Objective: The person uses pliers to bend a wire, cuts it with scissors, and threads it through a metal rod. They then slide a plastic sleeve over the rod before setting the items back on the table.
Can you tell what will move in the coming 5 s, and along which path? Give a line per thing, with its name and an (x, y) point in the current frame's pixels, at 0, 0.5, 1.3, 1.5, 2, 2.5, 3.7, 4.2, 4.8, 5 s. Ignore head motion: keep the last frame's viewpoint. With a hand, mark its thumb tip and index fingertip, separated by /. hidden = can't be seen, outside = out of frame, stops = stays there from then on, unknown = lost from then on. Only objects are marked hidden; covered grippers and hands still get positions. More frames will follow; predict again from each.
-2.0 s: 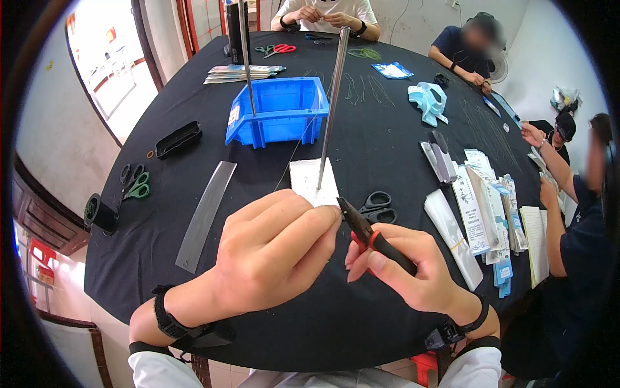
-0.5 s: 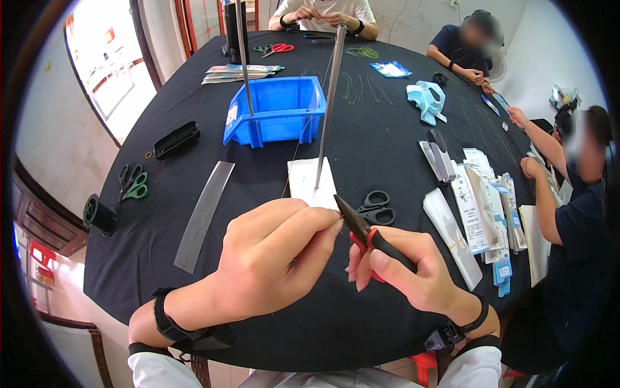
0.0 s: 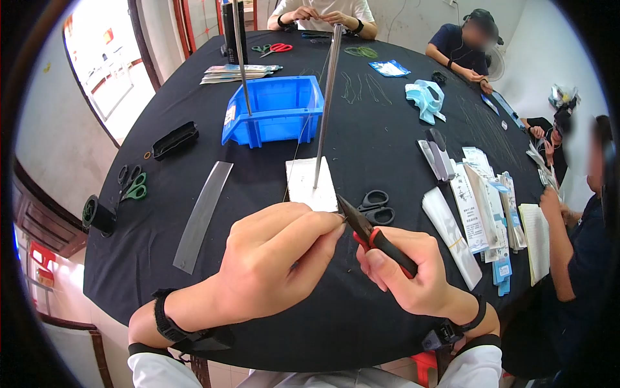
red and black pliers: (369, 237) (375, 256) (374, 228) (376, 225) (375, 232) (383, 229) (375, 221) (372, 229) stops
thin green wire with hook: (293, 163) (310, 153) (308, 155) (307, 156) (309, 155) (301, 153) (295, 154) (293, 157) (288, 157) (286, 157)
left hand: (331, 229)/(336, 219) (341, 268)/(348, 233) (337, 231)/(332, 194) (338, 228)/(336, 194) (340, 232)/(340, 203) (325, 220)/(333, 211) (315, 221)/(319, 215) (320, 223)/(324, 217) (317, 221)/(318, 216) (313, 216)/(314, 214)
right hand: (365, 258)/(369, 275) (370, 289)/(367, 277) (362, 255)/(370, 236) (362, 253)/(373, 234) (360, 254)/(378, 238) (367, 254)/(382, 235) (362, 245)/(378, 224) (356, 256)/(368, 239) stops

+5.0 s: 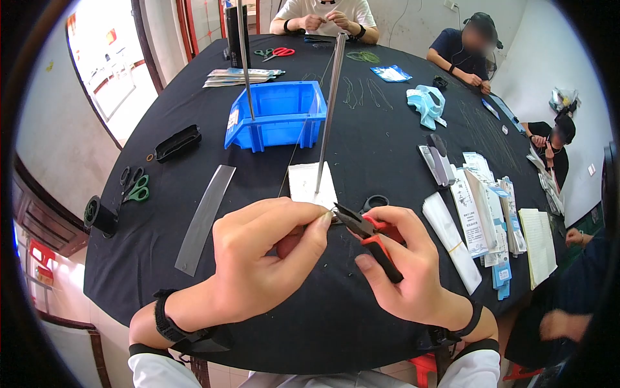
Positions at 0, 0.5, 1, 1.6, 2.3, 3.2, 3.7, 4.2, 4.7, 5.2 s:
red and black pliers: (369, 233) (371, 235) (372, 227) (369, 224) (371, 231) (336, 271) stops
thin green wire with hook: (290, 163) (294, 165) (297, 165) (293, 168) (282, 159) (296, 153) (301, 154) stops
left hand: (316, 221)/(317, 219) (322, 225)/(326, 220) (325, 222)/(330, 215) (323, 223)/(331, 215) (325, 217)/(329, 209) (329, 232)/(337, 223) (338, 252)/(350, 244) (340, 253)/(351, 246) (338, 252)/(350, 242) (339, 258)/(346, 250)
right hand: (356, 260)/(366, 240) (353, 264)/(364, 250) (363, 245)/(374, 239) (363, 243)/(368, 237) (364, 254)/(369, 245) (342, 261)/(338, 253) (370, 243)/(346, 259) (371, 251)/(350, 260) (373, 255)/(364, 252) (364, 259)/(364, 248)

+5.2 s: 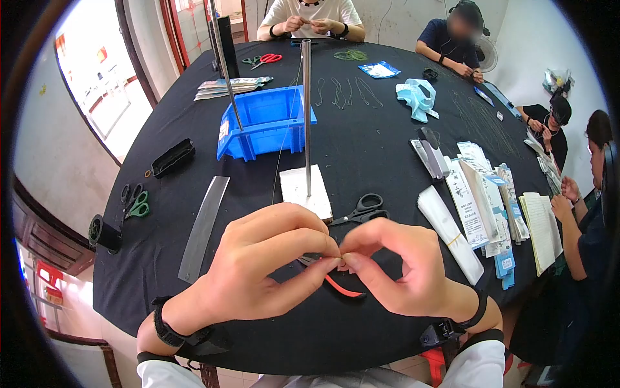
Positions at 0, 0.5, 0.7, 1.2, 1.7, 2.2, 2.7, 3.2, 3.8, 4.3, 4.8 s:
black scissors: (361, 211) (358, 215) (357, 214) (382, 217) (351, 200) (352, 204) (342, 220) (337, 225) stops
thin green wire with hook: (279, 160) (276, 164) (273, 163) (266, 164) (270, 171) (267, 174) (269, 161) (271, 165) (275, 166) (276, 165) (281, 165)
left hand: (324, 260)/(329, 252) (320, 254)/(321, 249) (316, 248)/(317, 243) (306, 236)/(303, 230) (312, 247)/(310, 241) (311, 238)/(307, 233) (282, 216)/(276, 215) (285, 215)/(286, 215) (291, 207)/(294, 206) stops
right hand: (348, 259)/(348, 249) (366, 225)/(370, 215) (373, 219)/(372, 205) (389, 232)/(382, 218) (334, 250)/(334, 236) (333, 243)/(337, 232) (356, 250)/(354, 228) (355, 249)/(349, 228) (347, 254)/(343, 234) (345, 254)/(341, 242) (342, 253)/(342, 245)

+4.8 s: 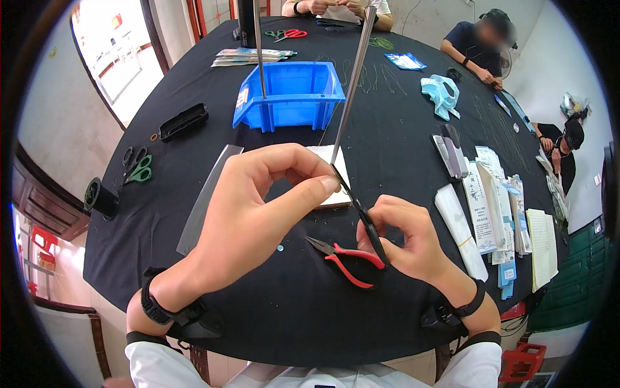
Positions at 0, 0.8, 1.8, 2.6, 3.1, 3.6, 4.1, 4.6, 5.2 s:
black scissors: (363, 213) (360, 219) (379, 211) (384, 233) stops
thin green wire with hook: (323, 136) (324, 135) (342, 132) (379, 117) (367, 102) (376, 99) (375, 93) (361, 94) (357, 106)
left hand: (330, 185)/(327, 184) (330, 190)/(327, 191) (347, 211)/(345, 207) (336, 180)/(353, 155) (360, 219)/(374, 174) (366, 229)/(378, 184) (366, 228)/(379, 177) (355, 38)/(371, 2) (306, 51)/(297, 54)
right hand: (366, 241)/(366, 232) (359, 262)/(367, 249) (400, 218)/(403, 200) (419, 94)/(411, 103) outside/(389, 8) outside/(383, 10) (365, 139)/(353, 142) (365, 133)/(349, 152) (353, 138)/(343, 164)

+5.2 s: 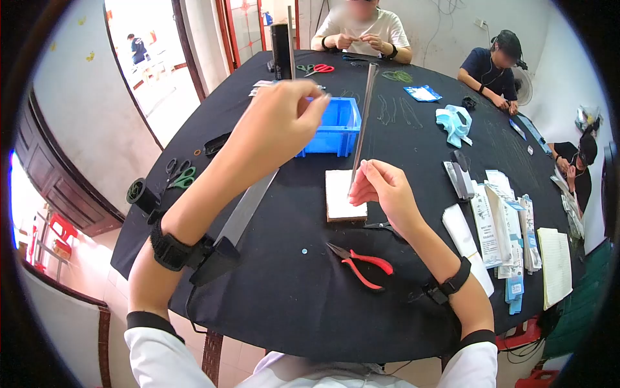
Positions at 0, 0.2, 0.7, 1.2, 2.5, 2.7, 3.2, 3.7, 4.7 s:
clear plastic sleeve: hidden hidden hidden (321, 160) (317, 127) (328, 99) (339, 176) (328, 159) (346, 45)
left hand: (329, 96)/(323, 97) (339, 125)/(332, 119) (354, 117)/(348, 118) (318, 114)/(311, 133) (347, 117)/(340, 120) (342, 86)/(342, 105) (346, 145)/(344, 153) (334, 170)/(334, 181) (358, 40)/(353, 58)
right hand: (366, 161)/(358, 182) (365, 162)/(356, 182) (362, 166)/(354, 185) (347, 185)/(336, 168) (354, 184)/(342, 171) (349, 184)/(341, 168) (346, 187)/(339, 191) (354, 179)/(344, 192) (361, 177)/(351, 193)

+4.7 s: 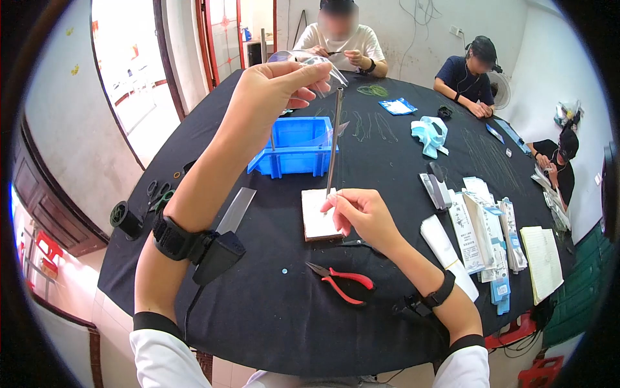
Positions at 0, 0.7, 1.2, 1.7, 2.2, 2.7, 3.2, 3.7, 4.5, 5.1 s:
thin green wire with hook: (338, 155) (345, 154) (340, 155) (342, 138) (341, 138) (336, 139) (342, 145) (344, 151) (348, 152) (368, 40)
clear plastic sleeve: (315, 70) (336, 107) (342, 119) (338, 125) (337, 125) (340, 128) (340, 130) (339, 146) (342, 148) (362, 48)
left hand: (326, 65)/(323, 83) (343, 151)/(342, 128) (341, 145)/(344, 143) (340, 162)/(340, 157) (338, 163)/(336, 161) (340, 165)/(338, 164) (338, 175)/(337, 175) (338, 185)/(335, 188) (339, 187)/(336, 187) (301, 146)/(318, 155)
right hand: (334, 197)/(326, 213) (338, 191)/(337, 215) (338, 187)/(336, 211) (338, 182)/(329, 206) (339, 184)/(328, 206) (332, 198)/(327, 216) (350, 208)/(350, 222) (369, 149)/(367, 143) (351, 94)/(352, 90) outside

